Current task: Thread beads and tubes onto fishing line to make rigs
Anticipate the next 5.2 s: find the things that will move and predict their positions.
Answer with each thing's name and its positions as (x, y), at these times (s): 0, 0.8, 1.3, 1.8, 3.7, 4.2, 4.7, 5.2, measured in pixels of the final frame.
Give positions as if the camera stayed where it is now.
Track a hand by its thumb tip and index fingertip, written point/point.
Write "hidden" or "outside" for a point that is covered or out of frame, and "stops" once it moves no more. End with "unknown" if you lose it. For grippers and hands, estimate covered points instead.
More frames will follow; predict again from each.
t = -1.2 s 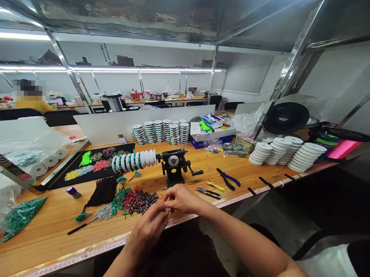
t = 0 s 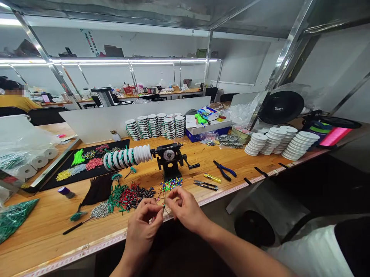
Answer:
fishing line rig with beads and tubes: (164, 205) (161, 204) (161, 206) (163, 206) (168, 210) (168, 212) stops
left hand: (162, 209)/(163, 213) (158, 208)/(159, 210) (160, 211)/(163, 213) (160, 211)/(160, 214) (151, 208)/(165, 215) (142, 212)/(166, 214) (143, 211)/(164, 214) (147, 210)/(165, 216)
right hand: (162, 201)/(165, 202) (160, 191)/(162, 192) (162, 205)/(159, 209) (162, 203)/(164, 206) (169, 212)/(169, 218) (167, 217)/(169, 222) (167, 216)/(166, 222) (169, 217)/(164, 223)

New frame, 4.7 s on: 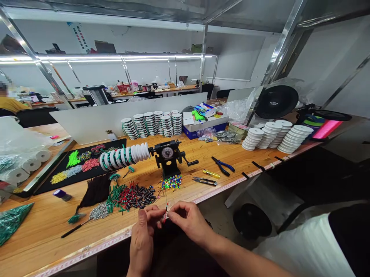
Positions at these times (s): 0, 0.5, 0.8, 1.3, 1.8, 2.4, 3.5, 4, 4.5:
left hand: (143, 209)/(165, 211) (147, 208)/(165, 213) (168, 213)/(167, 216) (169, 211)/(168, 218) (169, 212)/(169, 215) (170, 213)/(168, 213) (163, 211)/(161, 214) (166, 212)/(165, 215) (166, 214)/(169, 216)
right hand: (167, 213)/(167, 220) (169, 214)/(164, 220) (170, 216)/(165, 219) (169, 216)/(171, 220) (173, 212)/(170, 214) (171, 213)/(167, 214) (165, 208)/(165, 207) (170, 212)/(165, 213) (168, 213)/(168, 216)

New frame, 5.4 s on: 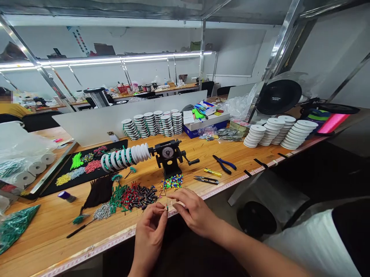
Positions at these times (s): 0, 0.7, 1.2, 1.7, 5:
fishing line rig with beads and tubes: (167, 209) (169, 204) (181, 204) (189, 223) hidden
left hand: (169, 212)/(167, 219) (170, 207)/(168, 214) (157, 210)/(157, 207) (186, 234)/(198, 226) outside
right hand: (173, 206)/(166, 206) (175, 196)/(174, 203) (185, 207)/(186, 218) (192, 237)/(191, 241) unknown

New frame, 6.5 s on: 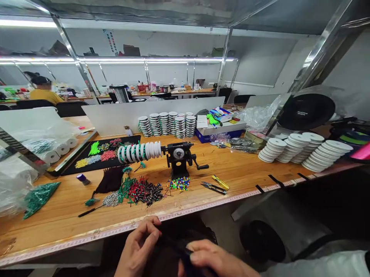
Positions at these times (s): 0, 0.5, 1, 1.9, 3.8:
blue-handled pliers: (184, 255) (233, 176) (238, 174) stops
yellow lighter: (220, 182) (220, 182) (220, 182) (220, 182) (215, 177)
fishing line rig with beads and tubes: hidden hidden (172, 240) (176, 223) hidden
left hand: (160, 228)/(156, 242) (160, 226)/(157, 237) (167, 231)/(167, 246) (174, 221)/(172, 221) unknown
right hand: (191, 257)/outside (229, 177)/(231, 177) (172, 238)/(175, 250) (199, 197)/(196, 200) (215, 178)/(219, 176)

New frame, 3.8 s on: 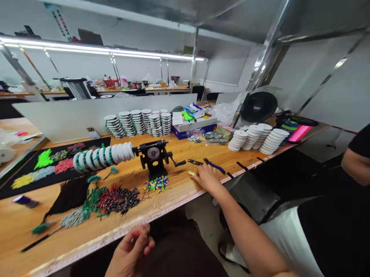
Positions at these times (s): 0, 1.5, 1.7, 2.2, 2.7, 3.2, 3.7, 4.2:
yellow lighter: (193, 175) (152, 226) (152, 225) (153, 223) (155, 221) (187, 179) (192, 179) (192, 179)
right hand: (193, 175)/(196, 173) (151, 218)/(153, 239) (151, 217)/(152, 238) (152, 215)/(152, 235) (153, 212)/(153, 233) (183, 179)/(185, 181) (148, 238)/(150, 245) (150, 230)/(142, 232)

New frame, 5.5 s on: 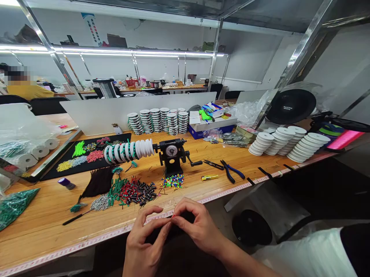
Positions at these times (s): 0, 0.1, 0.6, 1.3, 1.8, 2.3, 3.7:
fishing line rig with beads and tubes: (171, 219) (170, 218) (167, 214) (163, 218) (156, 214) (153, 210) (133, 147)
left hand: (169, 224)/(170, 222) (167, 223)/(169, 221) (165, 221)/(166, 220) (162, 224)/(162, 224) (155, 221)/(154, 225) (150, 216)/(149, 220) (132, 149)/(133, 151)
right hand: (171, 218)/(174, 224) (172, 217)/(174, 223) (169, 217)/(173, 223) (160, 221)/(165, 225) (161, 195)/(162, 197) (164, 194)/(164, 196) (137, 142)/(138, 142)

